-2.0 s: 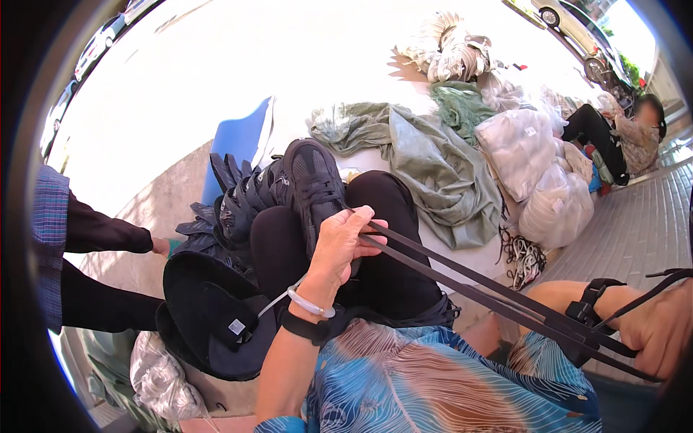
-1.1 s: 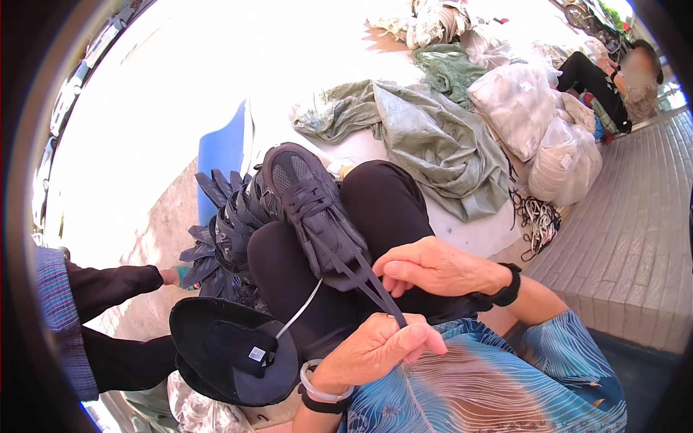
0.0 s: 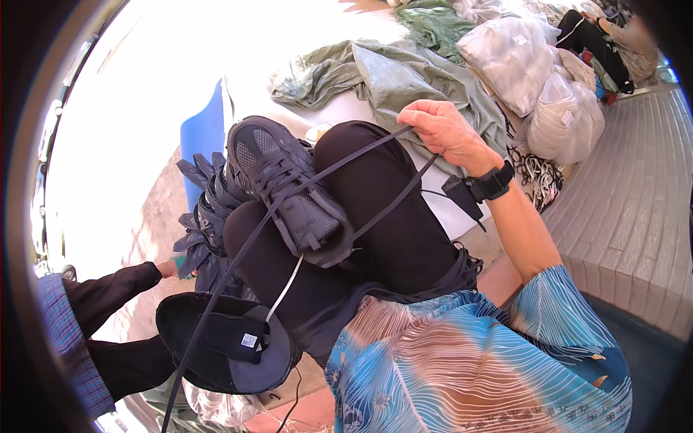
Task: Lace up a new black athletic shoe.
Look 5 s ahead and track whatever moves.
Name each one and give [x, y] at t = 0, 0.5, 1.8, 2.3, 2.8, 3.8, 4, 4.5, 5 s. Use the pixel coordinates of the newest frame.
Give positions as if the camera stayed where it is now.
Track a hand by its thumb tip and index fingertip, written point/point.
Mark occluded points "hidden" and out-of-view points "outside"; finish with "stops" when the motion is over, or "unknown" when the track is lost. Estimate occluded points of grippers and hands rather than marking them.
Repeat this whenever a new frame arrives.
black flat shoelace: [290, 193] [295, 192] [295, 187] [294, 188] [298, 187] [291, 185] [285, 186] [283, 183] [279, 181]
right hand: [403, 113]/[401, 122] [392, 150]/[388, 145] [376, 228]/[372, 215] [373, 215]/[375, 211] [366, 217]/[361, 211] [331, 173]/[337, 173] [321, 175]/[328, 173] [315, 174]/[323, 173] [305, 176]/[308, 177]

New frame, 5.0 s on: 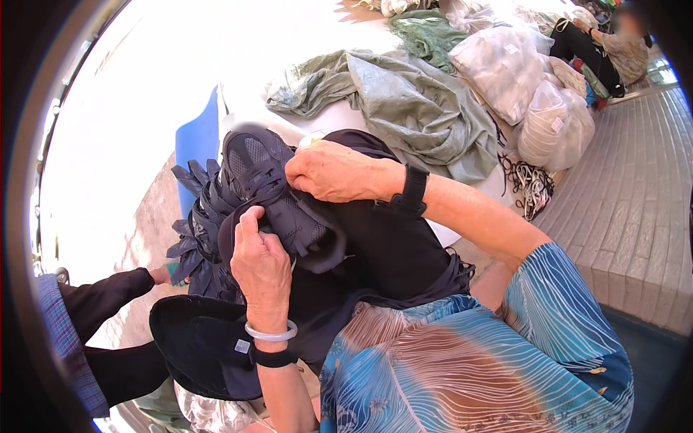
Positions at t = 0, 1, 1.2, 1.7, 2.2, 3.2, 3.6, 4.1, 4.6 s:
black flat shoelace: [273, 189] [279, 191] [279, 186] [284, 180] [291, 214] [303, 182] [299, 182] [292, 182] [290, 261]
left hand: [258, 233]/[256, 210] [297, 219]/[296, 218] [294, 209]/[288, 198] [296, 198]/[290, 194] [382, 318]/[382, 307] [311, 232]/[311, 227] [287, 225]/[304, 212] [288, 232]/[308, 217] [279, 249]/[316, 238]
right hand: [298, 185]/[302, 186] [315, 194]/[318, 189] [318, 193]/[317, 188] [314, 200]/[315, 193] [331, 276]/[316, 265] [341, 230]/[344, 217] [336, 219]/[342, 208] [311, 198]/[332, 191] [328, 355]/[343, 332]

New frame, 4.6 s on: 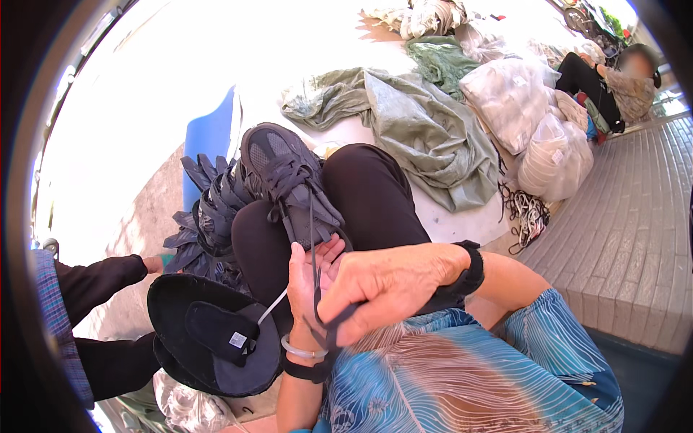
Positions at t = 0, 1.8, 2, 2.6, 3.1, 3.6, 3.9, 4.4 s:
black flat shoelace: [314, 249] [311, 252] [310, 245] [312, 251] [324, 245] [353, 239] [320, 257] [312, 252]
left hand: [291, 244]/[327, 239] [318, 273]/[319, 273] [319, 269]/[325, 271] [322, 282]/[328, 291] [357, 274]/[368, 288] [280, 243]/[287, 242] [279, 206]/[273, 202] [281, 198]/[275, 195]
right hand: [342, 343]/[356, 323] [323, 202]/[317, 192] [318, 188]/[313, 180] [316, 198]/[319, 190] [319, 256]/[331, 265] [373, 280]/[374, 295] [338, 296]/[346, 306] [334, 295]/[340, 299]

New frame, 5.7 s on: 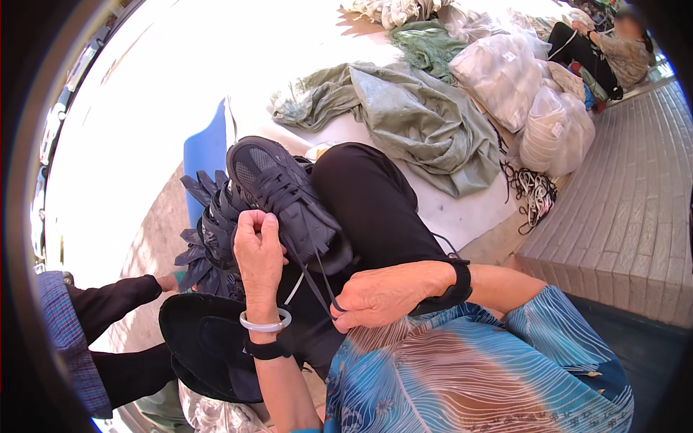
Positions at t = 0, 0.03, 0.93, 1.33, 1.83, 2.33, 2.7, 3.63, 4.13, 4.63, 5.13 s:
black flat shoelace: [314, 265] [312, 265] [311, 276] [303, 246] [286, 224] [280, 225] [278, 221] [279, 200] [278, 199] [276, 200] [277, 204]
left hand: [268, 212]/[270, 220] [267, 213]/[270, 221] [298, 237]/[280, 228] [307, 246]/[303, 252] [304, 252]/[301, 264] [310, 252]/[307, 269] [298, 262]/[302, 279] [269, 215]/[263, 215] [271, 215]/[266, 213] [272, 221]/[267, 217] [265, 232]/[261, 231]
right hand: [343, 327]/[349, 330] [343, 328]/[350, 328] [343, 340]/[343, 332] [345, 334]/[354, 325] [300, 194]/[300, 186] [301, 194]/[304, 190] [304, 190]/[304, 180] [298, 184]/[299, 181] [299, 188]/[300, 181] [301, 195]/[302, 189] [311, 214]/[318, 209]

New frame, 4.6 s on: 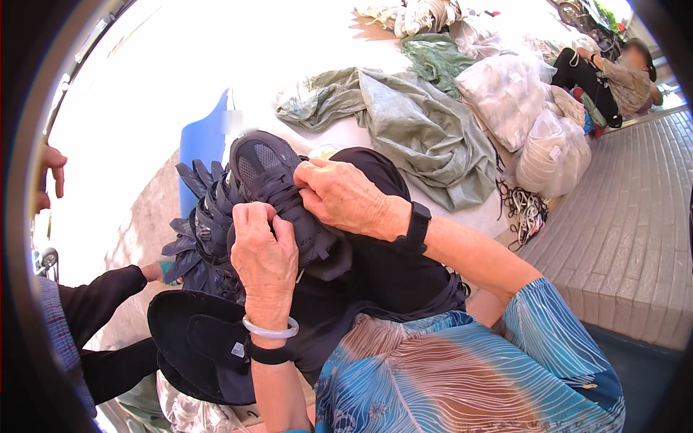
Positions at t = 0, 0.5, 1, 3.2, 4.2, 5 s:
black flat shoelace: [281, 197] [281, 202] [280, 209] [318, 209] [321, 202] [322, 203]
left hand: [275, 218]/[270, 214] [266, 229]/[262, 227] [277, 249]/[271, 260] [120, 409]/[119, 394] [278, 236]/[278, 239] [280, 230]/[274, 242]
right hand: [307, 194]/[308, 188] [314, 215]/[321, 211] [310, 210]/[318, 202] [473, 159]/[448, 190] [306, 245]/[327, 271] [310, 249]/[332, 274]

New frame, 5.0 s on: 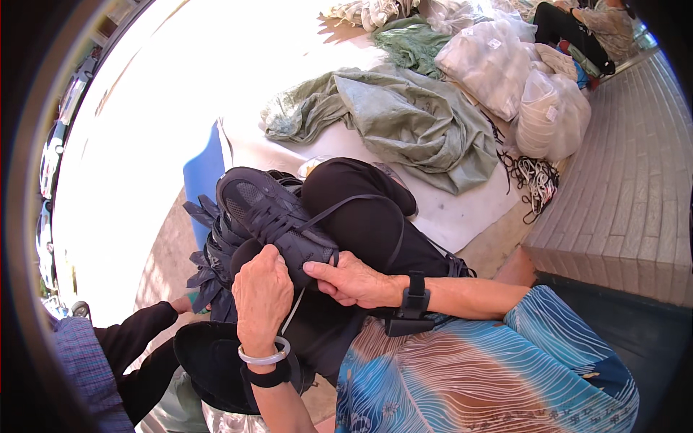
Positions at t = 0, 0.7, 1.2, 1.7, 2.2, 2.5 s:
black flat shoelace: [309, 222] [309, 221] [306, 223] [303, 228] [287, 215] [281, 218]
left hand: [274, 254]/[272, 265] [271, 254]/[269, 255] [273, 249]/[268, 246] [311, 290]/[317, 288] [292, 264]/[312, 252] [308, 271]/[331, 270]
right hand: [305, 266]/[330, 285] [305, 264]/[331, 285] [304, 262]/[329, 286] [314, 233]/[314, 236] [294, 233]/[288, 223] [306, 221]/[301, 215]

